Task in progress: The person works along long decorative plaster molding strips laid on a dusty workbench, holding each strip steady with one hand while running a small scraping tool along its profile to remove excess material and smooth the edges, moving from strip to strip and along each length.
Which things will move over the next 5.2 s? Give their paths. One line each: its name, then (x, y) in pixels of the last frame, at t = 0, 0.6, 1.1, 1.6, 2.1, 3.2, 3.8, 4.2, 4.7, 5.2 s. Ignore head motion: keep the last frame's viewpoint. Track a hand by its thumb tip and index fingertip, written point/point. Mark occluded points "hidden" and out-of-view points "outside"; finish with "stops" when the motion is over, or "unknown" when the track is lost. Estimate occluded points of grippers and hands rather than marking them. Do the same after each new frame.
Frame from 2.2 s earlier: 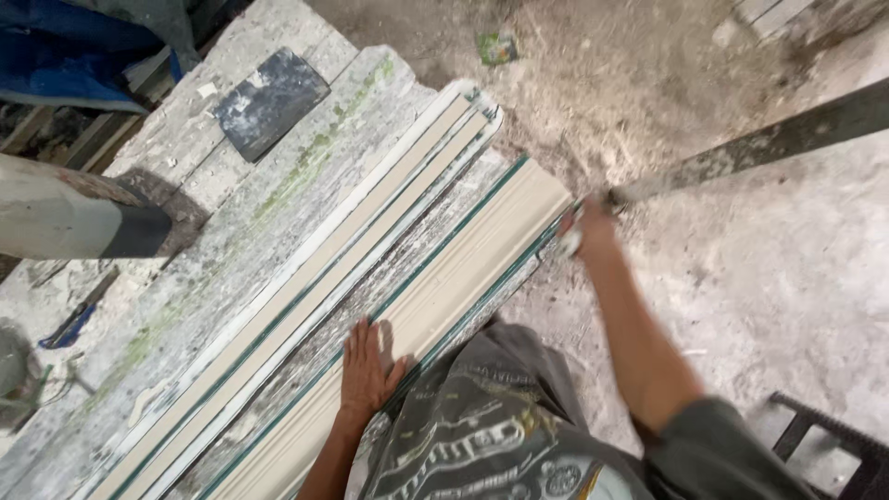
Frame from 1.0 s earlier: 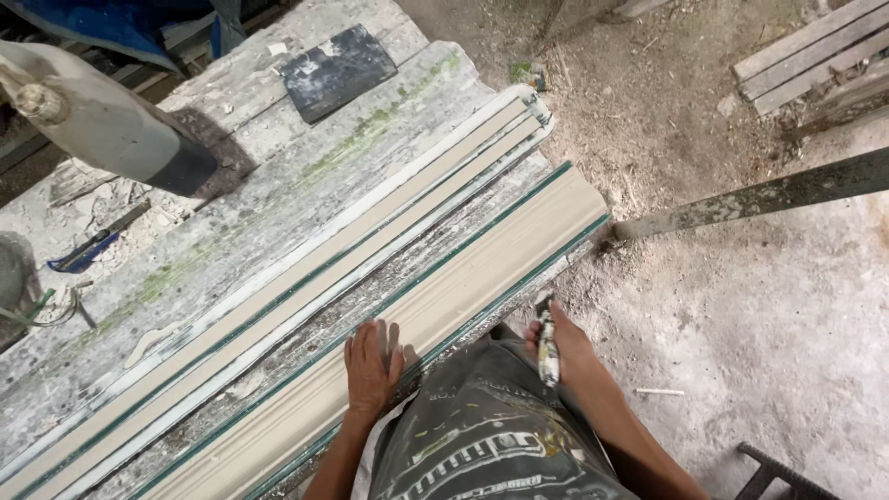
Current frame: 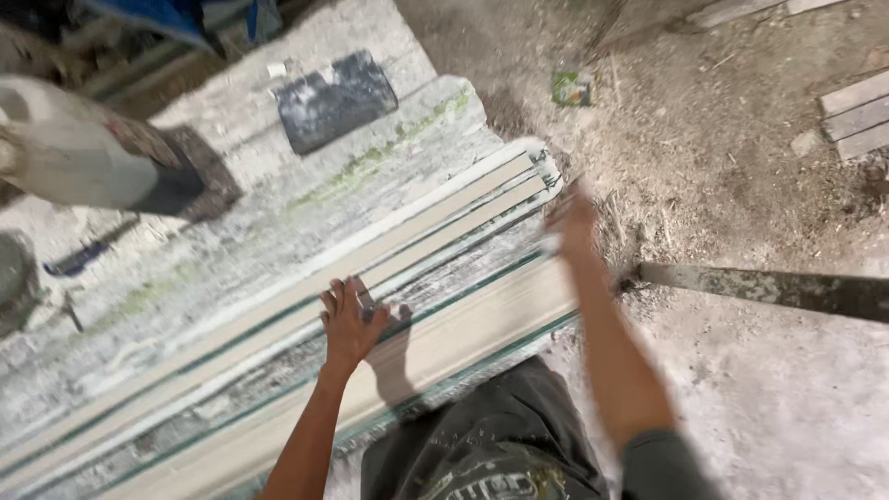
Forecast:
plaster-caked putty knife with black and yellow handle: (556, 229) (476, 253) (349, 305) (231, 352) (230, 347) (199, 383) (5, 487) (15, 477) (24, 463) (43, 461)
left hand: (385, 309)/(347, 278) (391, 332)/(361, 313) (340, 368)/(303, 356) (314, 403)/(276, 381) (240, 432)/(203, 420) (133, 479)/(99, 469) outside outside outside outside
right hand: (575, 190)/(560, 203) (479, 265)/(485, 262) (350, 314)/(349, 306) (257, 346)/(258, 334) (248, 342)/(258, 331) (195, 397)/(211, 387) (28, 483)/(36, 468) (26, 475)/(31, 461) (23, 472)/(38, 456) (33, 473)/(47, 445)

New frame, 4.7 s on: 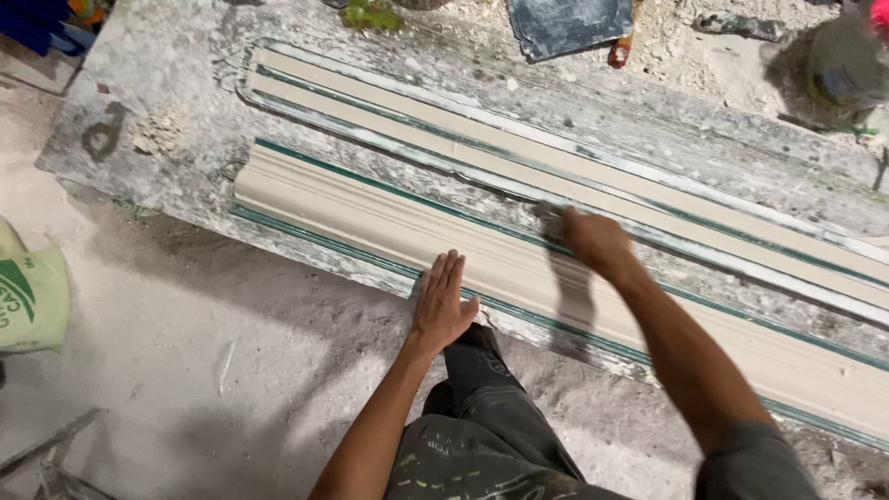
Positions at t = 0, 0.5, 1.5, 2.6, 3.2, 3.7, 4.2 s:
plaster-caked putty knife with black and yellow handle: (553, 218) (586, 237) (592, 296) (631, 278) (549, 255) (472, 254) (411, 211)
narrow white-edged mold with two plaster strips: (674, 215) (674, 215) (674, 215) (674, 215) (625, 187) (570, 172) (519, 146)
left hand: (477, 297)/(460, 256) (398, 289)/(374, 253) (405, 200)/(383, 201) (463, 224)/(461, 202) (386, 150)/(411, 73) (378, 183)/(399, 117) (291, 153)/(271, 123)
right hand: (553, 226)/(566, 224) (579, 240)/(591, 226) (612, 330)/(618, 312) (637, 296)/(634, 281) (559, 265)/(556, 252) (502, 270)/(512, 265) (423, 229)/(435, 238)

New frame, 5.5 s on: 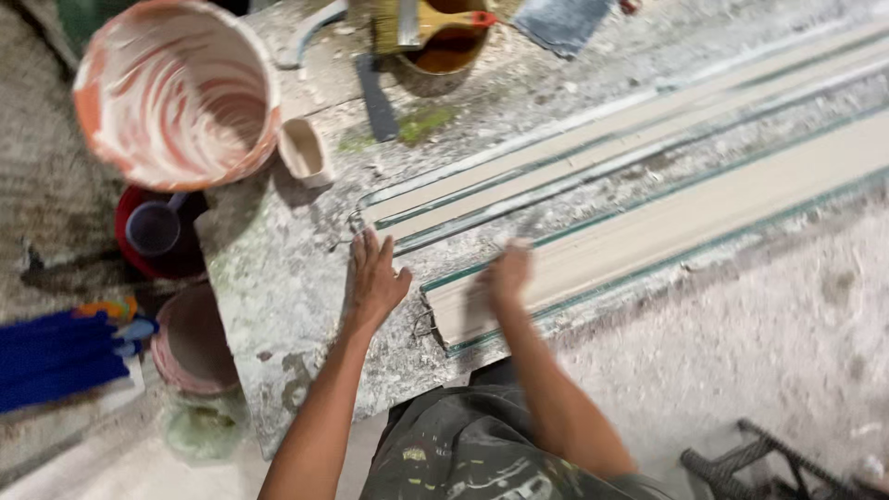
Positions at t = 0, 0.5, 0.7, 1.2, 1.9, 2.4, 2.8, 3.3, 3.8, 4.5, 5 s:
plaster-caked putty knife with black and yellow handle: (520, 243) (599, 206) (597, 221) (468, 288) (529, 286) (553, 299) (538, 302) (535, 294) (535, 294) (533, 301) (511, 230)
left hand: (406, 266)/(385, 231) (391, 268)/(378, 243) (371, 246)/(344, 223) (360, 252)/(348, 231) (341, 247)/(344, 248) (363, 246)/(349, 253) (372, 254)/(367, 264) (362, 211)/(354, 208) (362, 234)/(358, 244) (341, 277)/(333, 296) (374, 309)/(360, 309)
right hand: (514, 232)/(511, 241) (589, 206)/(581, 214) (572, 235)/(568, 237) (481, 303)/(493, 295) (530, 306)/(544, 299) (549, 314)/(560, 314) (537, 318)/(552, 320) (534, 314)/(552, 307) (531, 313)/(551, 309) (538, 311)/(551, 297) (528, 236)/(499, 231)

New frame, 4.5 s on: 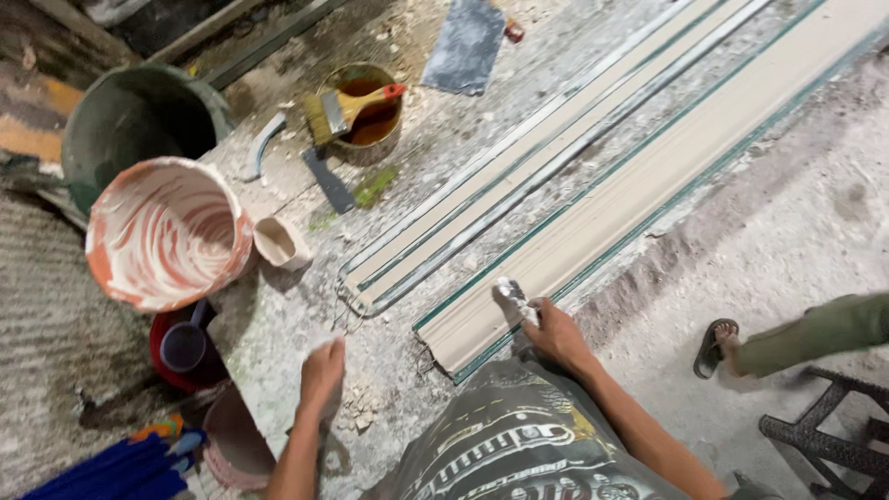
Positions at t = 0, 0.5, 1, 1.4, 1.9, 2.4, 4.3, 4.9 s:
plaster-caked putty knife with black and yellow handle: (521, 304) (482, 246) (443, 271) (380, 346) (447, 350) (449, 363) (483, 388) (477, 348)
left hand: (342, 335)/(341, 355) (379, 355)/(367, 359) (348, 384)/(328, 376) (360, 372)/(325, 362) (379, 354)/(372, 337) (431, 358)/(425, 337) (407, 368)/(401, 355) (387, 409)/(350, 382)
right hand: (528, 312)/(538, 295) (498, 246)/(472, 250) (462, 262)/(427, 274) (414, 337)/(400, 330) (476, 368)/(466, 351) (489, 396)/(471, 374) (502, 407)/(500, 391) (514, 372)/(502, 351)

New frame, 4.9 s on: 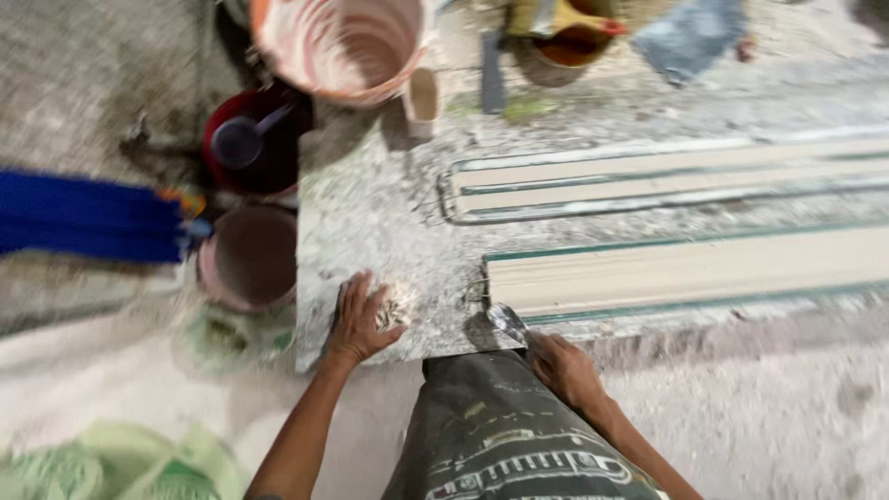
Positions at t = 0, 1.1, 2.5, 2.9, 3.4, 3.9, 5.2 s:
plaster-caked putty knife with black and yellow handle: (514, 328) (499, 347) (450, 247) (340, 307) (337, 343) (288, 354) (531, 365)
small pile of plaster scrapings: (394, 304) (391, 284) hidden hidden hidden hidden hidden
left hand: (401, 328)/(386, 285) (429, 315)/(420, 285) (297, 290)/(312, 283) (289, 290)/(318, 294) (292, 303)/(322, 301) (278, 318)/(308, 310) (322, 288)/(298, 263)
right hand: (536, 369)/(534, 345) (524, 374)/(519, 351) (478, 248)/(467, 250) (402, 296)/(382, 301) (407, 331)/(389, 329) (357, 346)/(349, 340) (540, 388)/(536, 393)

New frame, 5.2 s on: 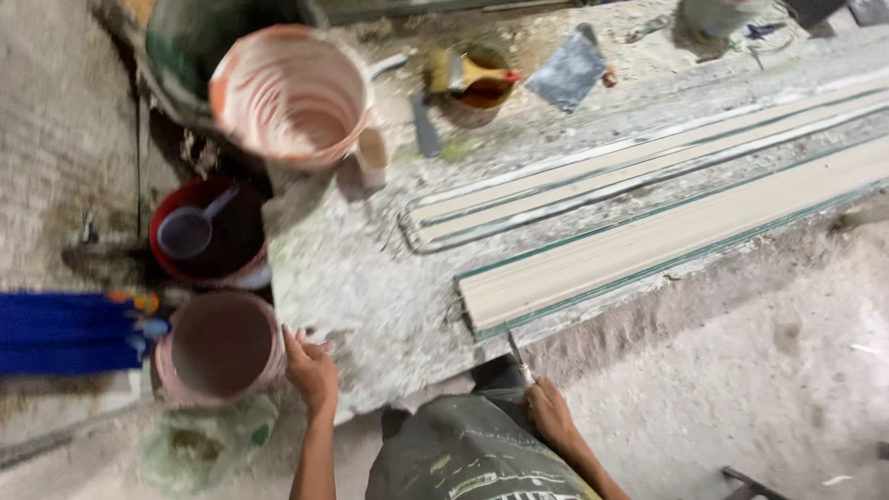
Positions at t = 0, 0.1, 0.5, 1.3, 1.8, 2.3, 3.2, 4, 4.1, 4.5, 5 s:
plaster-caked putty knife with black and yellow handle: (520, 358) (540, 356) (601, 177) (635, 72) (635, 72) (635, 72) (635, 72) (635, 72) (635, 72) hidden hidden
scraper with red-tipped wooden handle: (604, 67) (604, 67) (604, 67) (586, 55) (586, 57) (665, 77) (474, 305) (485, 310) (481, 304) (431, 278) (422, 278)
left hand: (310, 339)/(281, 321) (326, 328)/(292, 301) (468, 240)/(439, 206) (537, 239)/(484, 212) (531, 235)/(482, 205) (517, 225)/(483, 187) (429, 282)/(423, 226) (422, 284)/(382, 249) (415, 269)/(383, 255) (418, 261)/(410, 270) (438, 248)/(424, 258)
right hand: (532, 381)/(530, 388) (547, 363)/(542, 366) (584, 223)/(584, 215) (577, 95)/(584, 79) (576, 97)/(589, 94) (635, 117)/(628, 118) (482, 333)/(479, 310) (480, 327)/(478, 303) (479, 326)/(470, 300) (442, 306)/(435, 287) (429, 311)/(421, 283)

